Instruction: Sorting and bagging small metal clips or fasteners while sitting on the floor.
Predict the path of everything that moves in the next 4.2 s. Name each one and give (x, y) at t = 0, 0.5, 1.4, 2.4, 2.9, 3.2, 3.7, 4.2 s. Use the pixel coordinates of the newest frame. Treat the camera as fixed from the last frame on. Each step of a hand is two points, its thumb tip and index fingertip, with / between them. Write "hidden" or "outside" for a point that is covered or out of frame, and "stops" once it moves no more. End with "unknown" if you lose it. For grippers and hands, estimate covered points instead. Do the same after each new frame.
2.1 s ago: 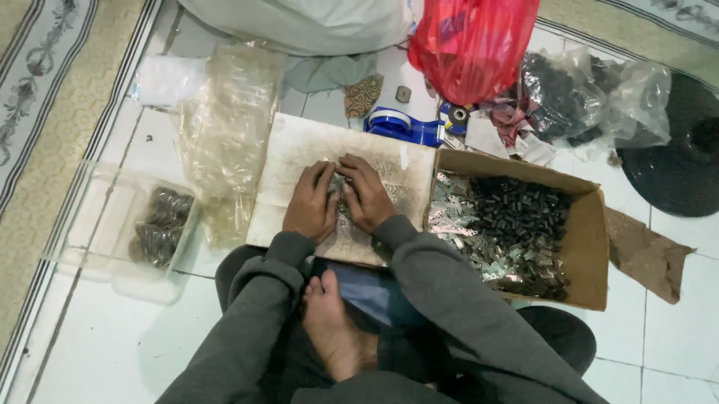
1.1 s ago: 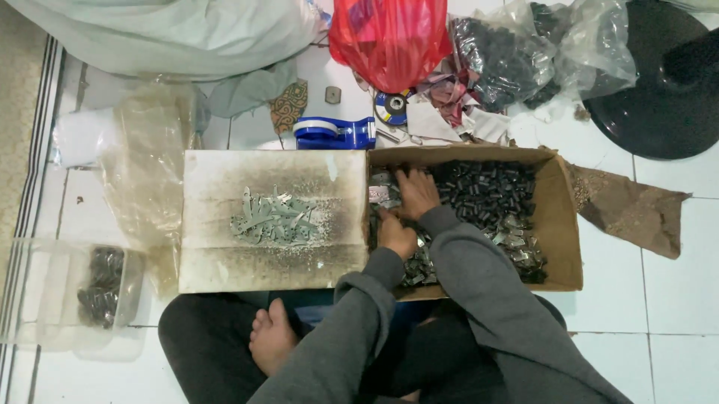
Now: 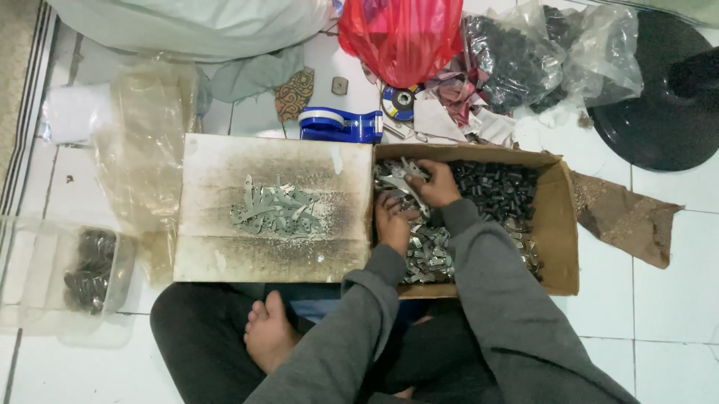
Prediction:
pile of flat metal clips: (276, 210) (276, 210) (276, 210) (286, 190) (282, 194) (284, 197) (281, 202) (291, 199)
handful of flat metal clips: (401, 185) (407, 187) (354, 168) (295, 181) hidden hidden hidden hidden
left hand: (419, 210)/(385, 195) (390, 170)/(379, 184) (332, 169)/(335, 163) (279, 192)/(268, 168) (296, 219)/(266, 144) (282, 201)/(276, 159) (292, 202)/(274, 160) (276, 174)/(259, 149)
right hand: (410, 177)/(414, 167) (421, 173)/(420, 169) (366, 157)/(360, 160) (315, 194)/(314, 173) (293, 234)/(294, 160) (281, 215)/(278, 168) (288, 206)/(269, 176) (428, 127)/(411, 127)

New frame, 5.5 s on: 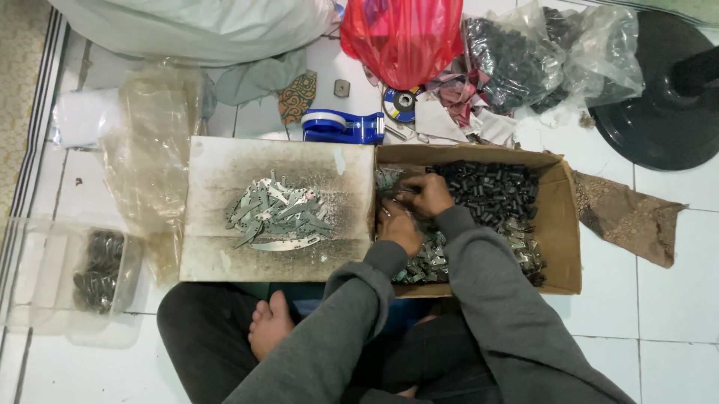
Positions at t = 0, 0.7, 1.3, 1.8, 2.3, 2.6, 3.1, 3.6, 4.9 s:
pile of flat metal clips: (277, 213) (277, 213) (277, 213) (277, 213) (277, 213) (277, 213) (270, 204) (287, 210) (293, 204)
handful of flat metal clips: (395, 196) (403, 195) (392, 200) (406, 196) (419, 177) (398, 172) (318, 189) hidden hidden
left hand: (412, 227)/(398, 215) (401, 201)/(392, 198) (404, 226)/(384, 214) (411, 230)/(384, 211) (403, 178)/(403, 173) (387, 180)/(383, 172) (302, 192)/(299, 184) (316, 247)/(274, 177) (295, 259)/(249, 173)
right hand: (402, 195)/(402, 184) (409, 199)/(408, 183) (404, 219)/(400, 187) (415, 192)/(419, 179) (423, 181)/(427, 172) (400, 178)/(405, 168) (325, 192)/(328, 176) (321, 199)/(307, 185) (398, 172)/(403, 150)

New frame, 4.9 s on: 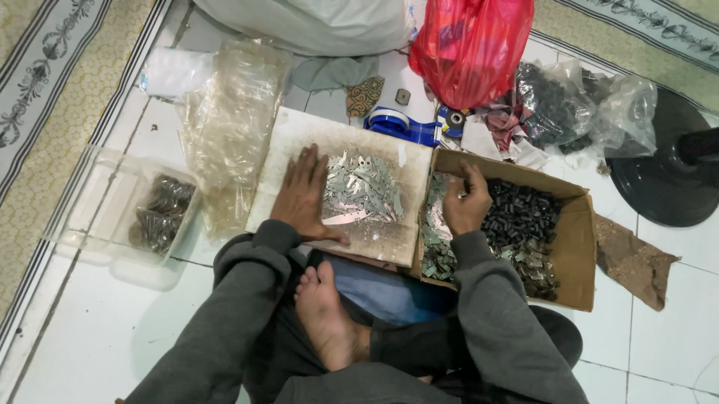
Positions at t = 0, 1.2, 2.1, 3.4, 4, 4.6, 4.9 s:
small clear plastic bag: hidden hidden (229, 140) (313, 191) (266, 202) (305, 186) (318, 182)
left hand: (353, 240)/(326, 154) (350, 198)/(353, 162) (232, 164)/(228, 165) (286, 247)/(281, 249) (287, 234)/(268, 231) (286, 175)/(279, 147) (300, 182)/(306, 177)
right hand: (454, 179)/(463, 160) (356, 195)/(359, 167) (247, 165)/(241, 160) (354, 133)/(367, 114) (290, 222)/(286, 216) (324, 175)/(325, 179) (336, 184)/(343, 173)

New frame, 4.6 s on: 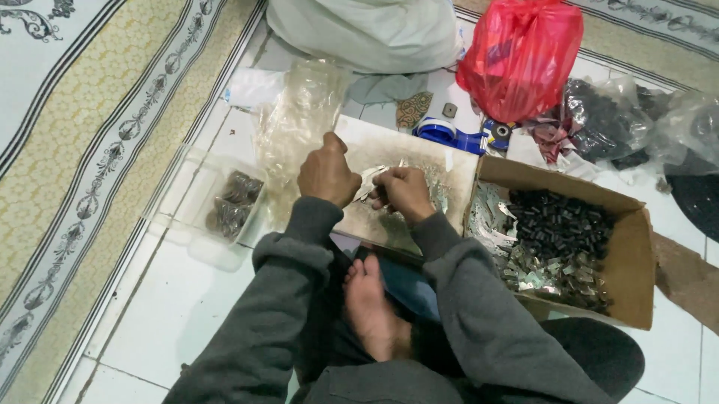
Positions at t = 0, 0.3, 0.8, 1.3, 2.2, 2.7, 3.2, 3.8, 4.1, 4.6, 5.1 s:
pile of flat metal clips: (410, 189) (410, 189) (411, 195) (391, 190) (396, 183) stops
small clear plastic bag: (359, 189) (370, 187) (351, 170) (343, 171) (340, 174) (339, 175) (345, 174) (340, 176) stops
small bunch of metal clips: hidden hidden hidden hidden (423, 184) (437, 173) (421, 177) (405, 183) (405, 185) hidden hidden
left hand: (344, 177)/(339, 152) (355, 186)/(360, 181) (344, 173)/(358, 161) (360, 188)/(369, 176) (372, 197)/(379, 177) (373, 198)/(379, 178) (391, 197)/(393, 172) (397, 198)/(398, 172) (398, 199)/(400, 174) (403, 203)/(403, 173) (398, 199)/(399, 170)
right hand: (377, 180)/(377, 184) (386, 190)/(392, 180) (360, 208)/(357, 179) (377, 202)/(402, 167) (414, 181)/(419, 171) (429, 173)/(435, 167) (439, 157)/(431, 153) (419, 173)/(418, 175) (429, 171)/(425, 175) (443, 175)/(422, 168) (416, 182)/(421, 165)

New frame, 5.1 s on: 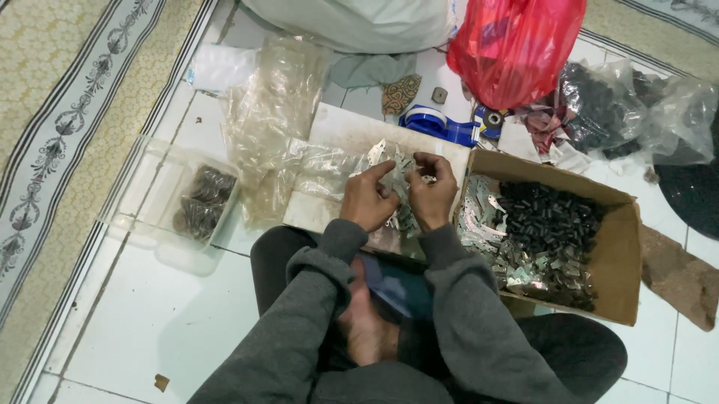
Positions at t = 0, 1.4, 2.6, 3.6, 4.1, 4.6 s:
pile of flat metal clips: (397, 189) (398, 197) (411, 200) (412, 211) stops
small clear plastic bag: (327, 168) (348, 176) stops
small bunch of metal clips: hidden hidden (430, 182) (442, 187) (489, 165) (434, 175)
left hand: (392, 195)/(392, 163) (379, 170)/(390, 140) (403, 183)/(411, 159) (407, 193)/(417, 167) (408, 192)/(419, 162) (408, 192)/(418, 161)
right hand: (411, 176)/(416, 157) (382, 200)/(413, 170) (433, 173)/(437, 157) (461, 164)/(455, 158) (519, 130)/(508, 118) (447, 150)/(453, 151)

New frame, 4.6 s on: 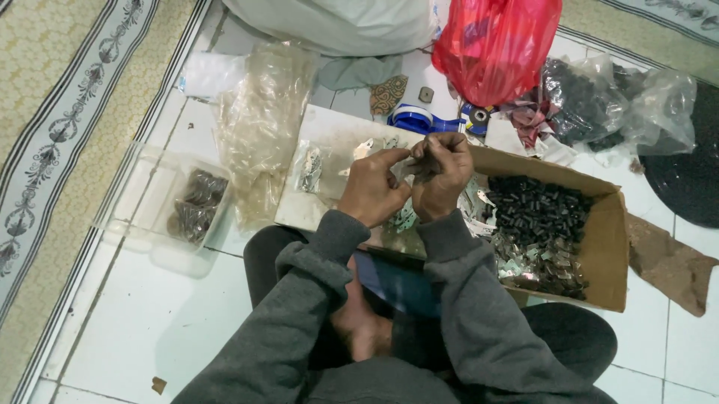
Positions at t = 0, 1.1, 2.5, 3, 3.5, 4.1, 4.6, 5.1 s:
pile of flat metal clips: (400, 198) (400, 198) (380, 195) (392, 200) (401, 197) (397, 203) (404, 201) (404, 201)
small clear plastic bag: (342, 169) (340, 169) (373, 162) (385, 166) (377, 168) (375, 168) (362, 166) (358, 170)
small bunch of metal clips: hidden hidden hidden hidden hidden hidden (422, 164) (478, 161)
left hand: (400, 180)/(408, 150) (399, 179)/(402, 146) (365, 150)/(375, 116) (378, 167)/(389, 130) (384, 170)/(394, 138) (381, 173)/(392, 138) (381, 175)/(392, 138) (390, 178)/(397, 138)
right hand: (436, 139)/(442, 140) (415, 172)/(420, 144) (373, 193)/(386, 174) (391, 175)/(398, 177) (413, 144)/(411, 167) (392, 167)/(403, 163) (435, 125)/(430, 146) (488, 99)/(480, 128)

